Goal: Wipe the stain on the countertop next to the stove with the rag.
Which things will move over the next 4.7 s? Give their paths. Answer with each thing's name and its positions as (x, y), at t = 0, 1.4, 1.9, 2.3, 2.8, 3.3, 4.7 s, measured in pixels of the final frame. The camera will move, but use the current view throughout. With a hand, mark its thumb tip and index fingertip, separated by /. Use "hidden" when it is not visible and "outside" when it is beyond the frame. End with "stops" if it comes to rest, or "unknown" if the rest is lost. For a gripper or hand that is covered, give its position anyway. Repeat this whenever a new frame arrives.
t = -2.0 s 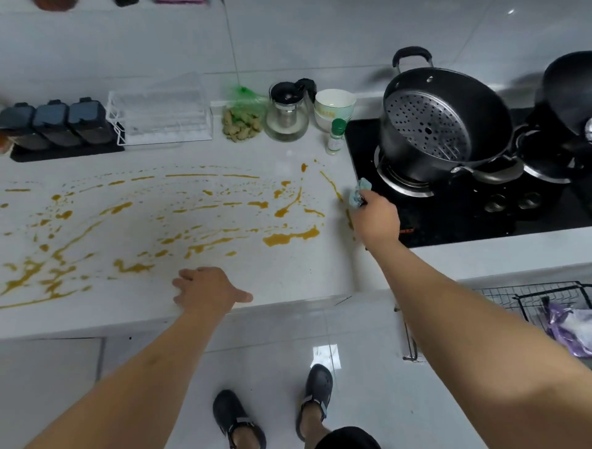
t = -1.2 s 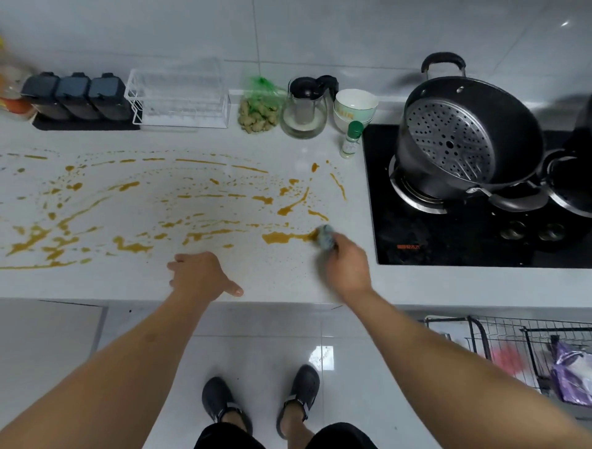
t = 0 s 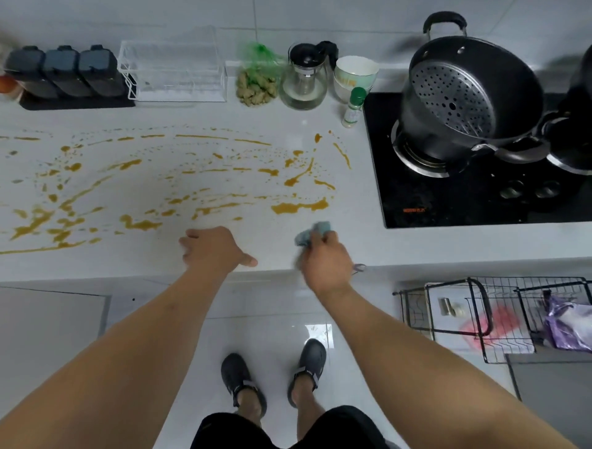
blue-green cleaning rag: (314, 235) (321, 125) (349, 162) (340, 222) (358, 145) (355, 193) (297, 195)
left hand: (258, 263)/(216, 256) (287, 248)/(215, 240) (285, 250)/(219, 242) (288, 248)/(224, 247) (286, 250)/(230, 247) (286, 250)/(233, 246) (234, 259)/(177, 249)
right hand: (312, 249)/(315, 234) (316, 147)/(307, 137) (350, 181)/(339, 164) (347, 240)/(335, 233) (368, 150)/(358, 153) (359, 214)/(355, 195) (290, 206)/(291, 188)

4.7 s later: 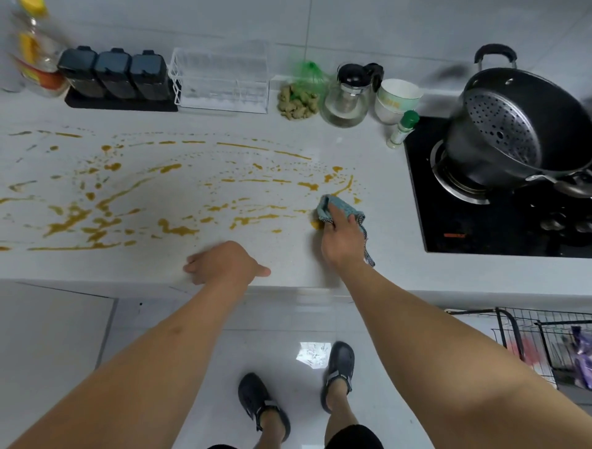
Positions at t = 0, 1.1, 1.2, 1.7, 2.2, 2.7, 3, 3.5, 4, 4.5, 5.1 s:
blue-green cleaning rag: (339, 212) (304, 252) (269, 254) (370, 234) (304, 244) (332, 229) (312, 246) (281, 208) (357, 226) (242, 223) (332, 228)
left hand: (272, 273)/(212, 258) (272, 272)/(216, 255) (273, 271)/(217, 258) (272, 272)/(219, 256) (273, 274)/(212, 256) (271, 274)/(217, 260) (272, 271)/(214, 259) (271, 271)/(218, 261) (259, 281)/(221, 281) (211, 283)/(202, 279) (239, 269)/(212, 278)
right hand: (331, 222)/(332, 205) (307, 265)/(300, 257) (287, 263)/(276, 261) (381, 231)/(388, 218) (296, 269)/(291, 241) (316, 251)/(319, 220) (318, 279)/(300, 249) (276, 232)/(268, 204) (363, 245)/(351, 224) (232, 249)/(226, 224) (314, 251)/(317, 223)

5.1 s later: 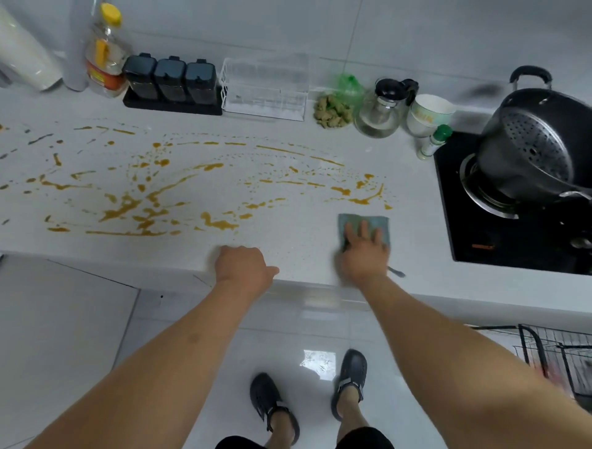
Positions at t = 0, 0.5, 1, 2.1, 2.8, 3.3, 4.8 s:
blue-green cleaning rag: (364, 231) (355, 259) (418, 223) (376, 215) (373, 209) (377, 188) (353, 191)
left hand: (275, 264)/(249, 270) (269, 271)/(261, 270) (333, 243)/(288, 230) (344, 253)/(286, 227) stops
right hand: (345, 253)/(349, 226) (351, 283)/(342, 254) (422, 243)/(410, 218) (384, 241)/(369, 223) (366, 226)/(359, 205) (365, 206)/(362, 182) (347, 210)/(336, 195)

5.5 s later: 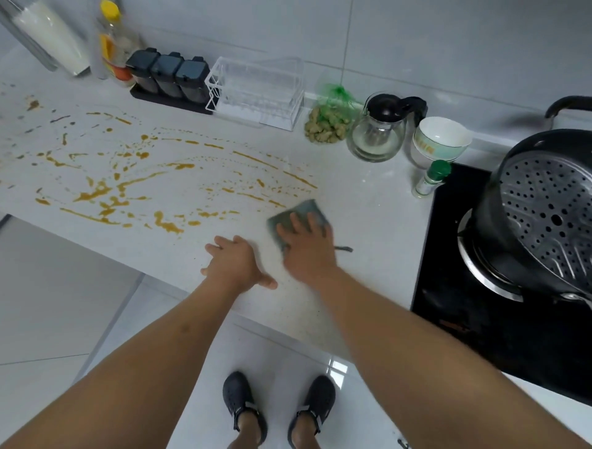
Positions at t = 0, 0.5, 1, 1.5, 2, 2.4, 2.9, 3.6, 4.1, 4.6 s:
blue-green cleaning rag: (299, 225) (384, 207) (294, 250) (305, 248) (270, 276) (255, 266) (346, 311) (348, 232) (352, 204) (290, 219)
left hand: (277, 287)/(232, 243) (281, 288)/(235, 247) (281, 285)/(232, 241) (170, 272)/(159, 262) (186, 288)/(163, 279) (185, 286)/(168, 269) (259, 295)/(235, 249) (263, 282)/(233, 256) (230, 272)/(160, 250) (230, 273)/(159, 250)
right hand: (287, 249)/(280, 225) (363, 220)/(370, 196) (281, 274)/(279, 248) (276, 254)/(296, 233) (252, 291)/(262, 263) (228, 275)/(246, 249) (324, 320)/(341, 293) (326, 245)/(335, 222) (327, 201)/(343, 179) (268, 224)/(285, 201)

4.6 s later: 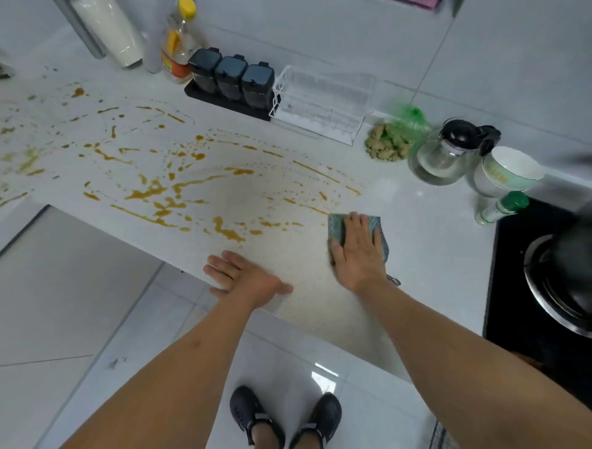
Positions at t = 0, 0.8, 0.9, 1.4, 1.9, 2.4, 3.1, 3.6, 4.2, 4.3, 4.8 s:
blue-green cleaning rag: (357, 236) (356, 246) (378, 244) (329, 225) (368, 203) (374, 204) (380, 195) (401, 214) (379, 226) (391, 209) (346, 232)
left hand: (295, 288)/(219, 258) (271, 266)/(212, 248) (275, 273)/(203, 247) (282, 284)/(204, 246) stops
right hand: (335, 240)/(349, 217) (336, 253)/(347, 227) (358, 248)/(373, 225) (308, 232)/(317, 208) (347, 206)/(362, 187) (354, 209)/(365, 188) (359, 199)/(373, 179) (380, 220)/(395, 202) (358, 233)/(372, 210) (367, 213)/(383, 193) (330, 248)/(333, 222)

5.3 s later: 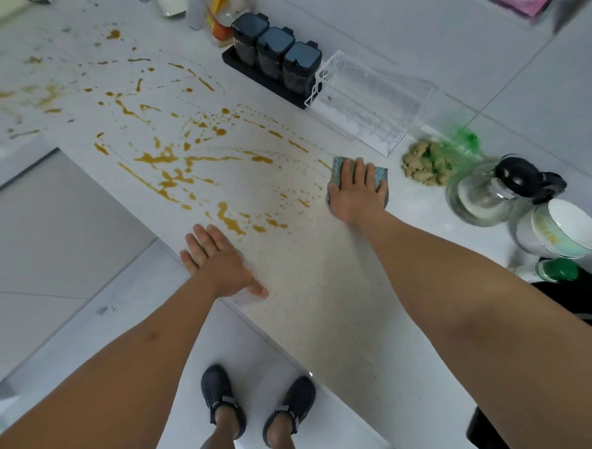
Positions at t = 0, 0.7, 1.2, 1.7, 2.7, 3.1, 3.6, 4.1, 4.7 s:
blue-green cleaning rag: (359, 181) (335, 173) (369, 191) (337, 220) (343, 199) (386, 239) (310, 243) (365, 272) (318, 267)
left hand: (272, 295)/(202, 231) (268, 294)/(200, 228) (268, 294)/(200, 230) (268, 294)/(199, 229) (268, 295)/(200, 230) (272, 296)/(203, 230) (271, 294)/(200, 229) (267, 294)/(197, 233) (190, 255)/(138, 201)
right hand: (334, 183)/(350, 162) (311, 176)/(327, 154) (343, 195)/(361, 174) (319, 230)/(325, 201) (316, 203)/(333, 180) (367, 247)/(377, 221) (285, 256)/(295, 226) (338, 268)/(368, 253) (291, 262)/(323, 245)

